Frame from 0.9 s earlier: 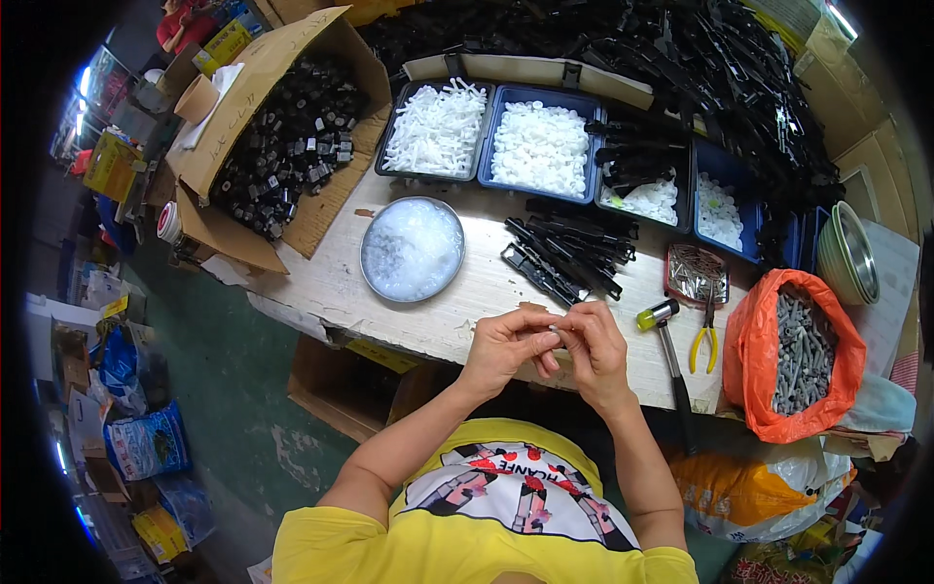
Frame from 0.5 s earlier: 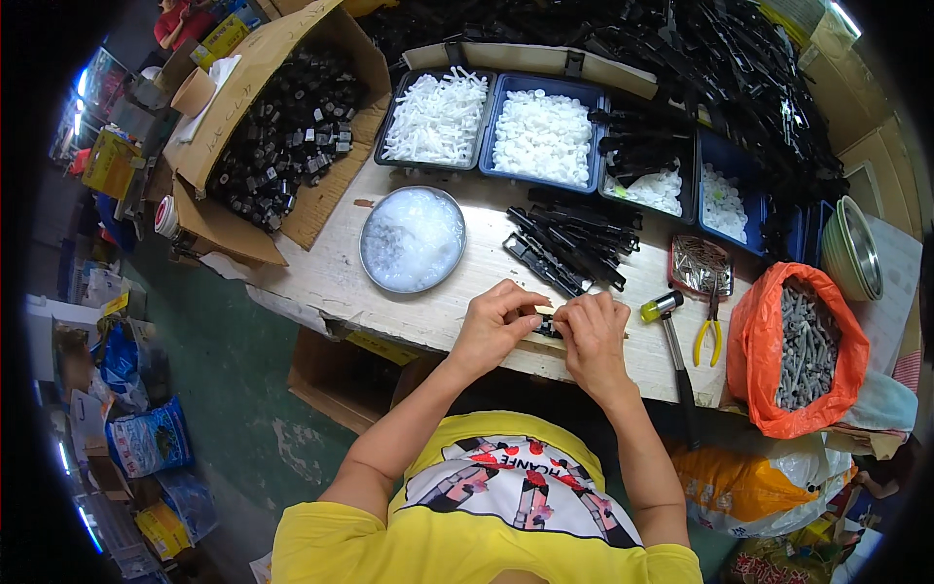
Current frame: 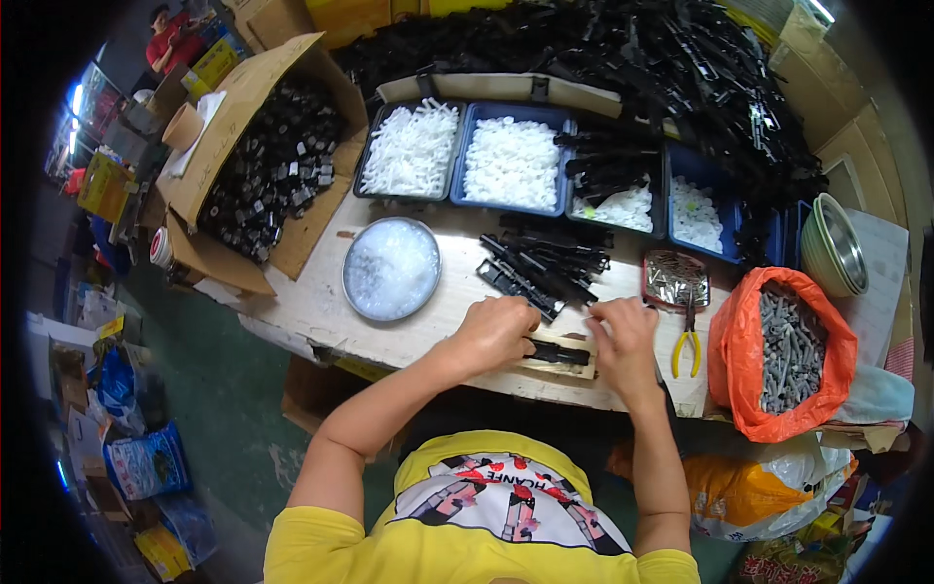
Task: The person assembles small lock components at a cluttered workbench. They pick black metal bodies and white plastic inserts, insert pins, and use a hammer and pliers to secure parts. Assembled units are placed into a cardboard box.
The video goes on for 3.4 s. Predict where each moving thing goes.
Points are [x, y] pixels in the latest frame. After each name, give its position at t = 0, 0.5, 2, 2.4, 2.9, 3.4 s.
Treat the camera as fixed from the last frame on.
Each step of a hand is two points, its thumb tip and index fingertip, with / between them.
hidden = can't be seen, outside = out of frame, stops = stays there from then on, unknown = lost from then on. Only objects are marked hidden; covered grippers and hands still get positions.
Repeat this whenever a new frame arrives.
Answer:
thin metal spring: hidden hidden [564, 332] [559, 334] [559, 342] [555, 352]
left hand: [532, 345]/[533, 330] [592, 205]/[596, 205] [546, 344]/[548, 339] [545, 352]/[548, 345] [546, 360]/[551, 353] [540, 360]/[546, 353]
right hand: [592, 324]/[593, 314] [669, 287]/[670, 281] [568, 324]/[569, 325] [563, 329]/[565, 329] [562, 336]/[562, 339] [556, 346]/[554, 346]

